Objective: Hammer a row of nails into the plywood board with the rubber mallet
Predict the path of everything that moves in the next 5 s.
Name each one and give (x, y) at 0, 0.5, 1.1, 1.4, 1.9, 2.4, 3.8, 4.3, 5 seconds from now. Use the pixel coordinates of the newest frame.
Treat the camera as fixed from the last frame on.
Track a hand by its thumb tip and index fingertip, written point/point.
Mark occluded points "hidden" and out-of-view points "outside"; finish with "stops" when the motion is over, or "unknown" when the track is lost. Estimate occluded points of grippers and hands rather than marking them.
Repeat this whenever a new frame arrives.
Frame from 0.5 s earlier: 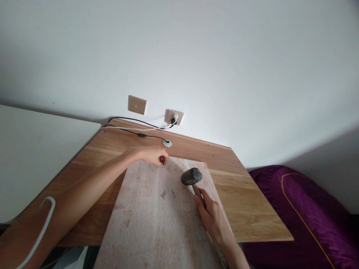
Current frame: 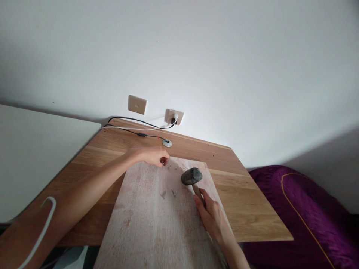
rubber mallet: (196, 191) (196, 191) (196, 191) (197, 190) (196, 191) (178, 174) (181, 171) (176, 172) (179, 172)
left hand: (159, 165)/(162, 167) (161, 166)/(164, 167) (165, 168)/(164, 165) (165, 168)/(164, 166) (165, 166)/(166, 167) (163, 171)/(168, 158) (165, 168)/(164, 166) (166, 175)/(166, 161) (164, 167)/(164, 168)
right hand: (196, 195)/(192, 195) (196, 195)/(192, 197) (196, 195)/(192, 196) (196, 195)/(192, 193) (195, 195)/(192, 193) (176, 178)/(174, 180) stops

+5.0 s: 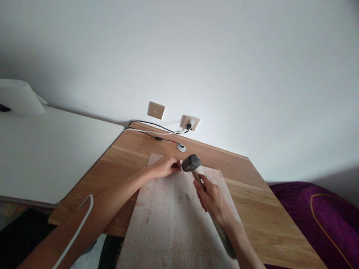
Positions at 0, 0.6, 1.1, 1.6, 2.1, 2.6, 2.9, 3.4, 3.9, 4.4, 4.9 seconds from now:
rubber mallet: (196, 177) (192, 178) (197, 179) (192, 177) (196, 176) (193, 177) (192, 179) (207, 190) stops
small metal nail: (188, 197) (188, 197) (188, 197) (188, 197) (188, 197) (188, 197) (188, 197) (188, 197) (189, 188) (172, 164) (173, 166)
left hand: (180, 170)/(180, 171) (181, 178)/(182, 164) (179, 170)/(180, 172) (181, 179)/(183, 164) (181, 171)/(179, 169) (181, 178)/(182, 165) (181, 180)/(181, 162) (187, 191)/(188, 194) (187, 188)/(193, 191) (174, 165)/(174, 166) (174, 167)/(175, 168)
right hand: (194, 180)/(193, 184) (191, 181)/(189, 184) (195, 181)/(193, 183) (192, 180)/(189, 182) (193, 180)/(190, 180) (192, 181)/(189, 182) (192, 183)/(188, 184) (206, 194)/(201, 194) stops

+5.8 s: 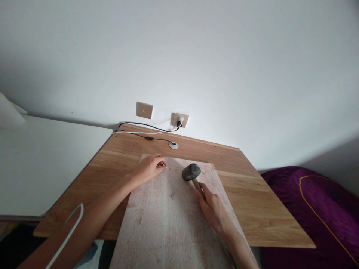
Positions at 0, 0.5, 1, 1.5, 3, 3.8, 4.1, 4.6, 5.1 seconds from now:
rubber mallet: (197, 186) (189, 178) (176, 173) (183, 169) (180, 170) (179, 172) (180, 170) (176, 172) (189, 182)
left hand: (165, 167)/(164, 167) (164, 166)/(166, 168) (166, 173)/(167, 161) (166, 168)/(165, 167) (166, 170)/(166, 165) (165, 167)/(166, 167) (165, 166)/(167, 167) (168, 175)/(168, 160) (165, 167)/(165, 168)
right hand: (197, 189)/(194, 187) (187, 182)/(185, 183) (175, 176)/(173, 179) (181, 173)/(179, 174) (178, 174)/(175, 172) (177, 175)/(175, 176) (177, 174)/(174, 173) (173, 175)/(171, 178) (187, 186)/(185, 184)

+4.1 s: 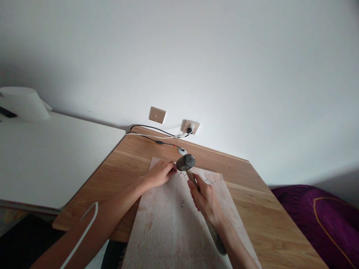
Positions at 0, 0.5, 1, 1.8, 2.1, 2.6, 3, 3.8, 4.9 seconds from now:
rubber mallet: (191, 177) (187, 178) (200, 190) (202, 194) (202, 194) (202, 194) (202, 195) (201, 195) (195, 185)
small metal nail: (182, 205) (182, 205) (182, 205) (185, 196) (185, 193) (168, 168) stops
left hand: (175, 171)/(177, 173) (177, 180)/(178, 165) (175, 172)/(175, 173) (185, 209)/(184, 216) (179, 191)/(182, 195) (168, 169)/(171, 169) stops
right hand: (189, 181)/(185, 179) (185, 182)/(182, 184) (198, 194)/(195, 192) (202, 198)/(196, 198) (202, 199)/(197, 198) (202, 199)/(197, 198) (202, 199)/(198, 199) (202, 200)/(197, 199) (193, 189)/(190, 191)

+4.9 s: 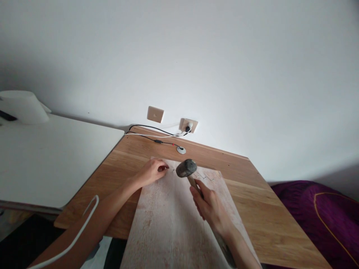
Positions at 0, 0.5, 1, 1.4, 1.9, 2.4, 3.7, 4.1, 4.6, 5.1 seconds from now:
rubber mallet: (192, 182) (180, 176) (184, 174) (181, 176) (183, 175) (179, 175) (197, 185) (222, 209) (205, 209) (282, 216)
pale plywood board: (183, 217) (183, 217) (183, 217) (183, 217) (183, 217) (183, 217) (183, 217) (183, 217) (183, 214) (190, 212)
small metal nail: (168, 169) (167, 168) (167, 167) (167, 168) (167, 168) hidden (230, 175) stops
left hand: (166, 171)/(168, 170) (167, 173)/(167, 166) (167, 171)/(169, 167) (169, 173)/(168, 166) (166, 169)/(166, 171) (169, 173)/(167, 165) (172, 176)/(170, 161) (169, 168)/(168, 163) (165, 163)/(164, 160) (149, 196)/(150, 186)
right hand: (191, 187)/(188, 189) (178, 178)/(177, 182) (181, 178)/(178, 180) (179, 180)/(178, 184) (181, 179)/(178, 182) (178, 179)/(178, 184) (200, 186)/(203, 177) (228, 211)/(219, 209) (206, 223)/(200, 212) (212, 262)/(206, 250)

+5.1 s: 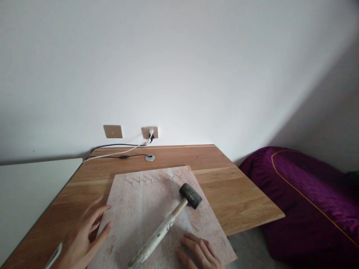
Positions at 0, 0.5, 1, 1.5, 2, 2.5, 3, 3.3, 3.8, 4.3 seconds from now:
pale plywood board: (158, 220) (206, 201) (226, 193) (225, 189) stops
left hand: (108, 221)/(111, 210) (170, 203)/(170, 195) (185, 190)/(185, 185) (143, 168)/(144, 166) (138, 164)/(140, 167) (144, 170)/(141, 167) (144, 171)/(141, 167) (144, 171)/(141, 167) (142, 166)/(140, 167) (141, 166)/(141, 169)
right hand: (186, 260)/(178, 250) (241, 242)/(228, 221) (256, 227)/(244, 209) (159, 205)/(159, 212) (157, 207)/(156, 215) stops

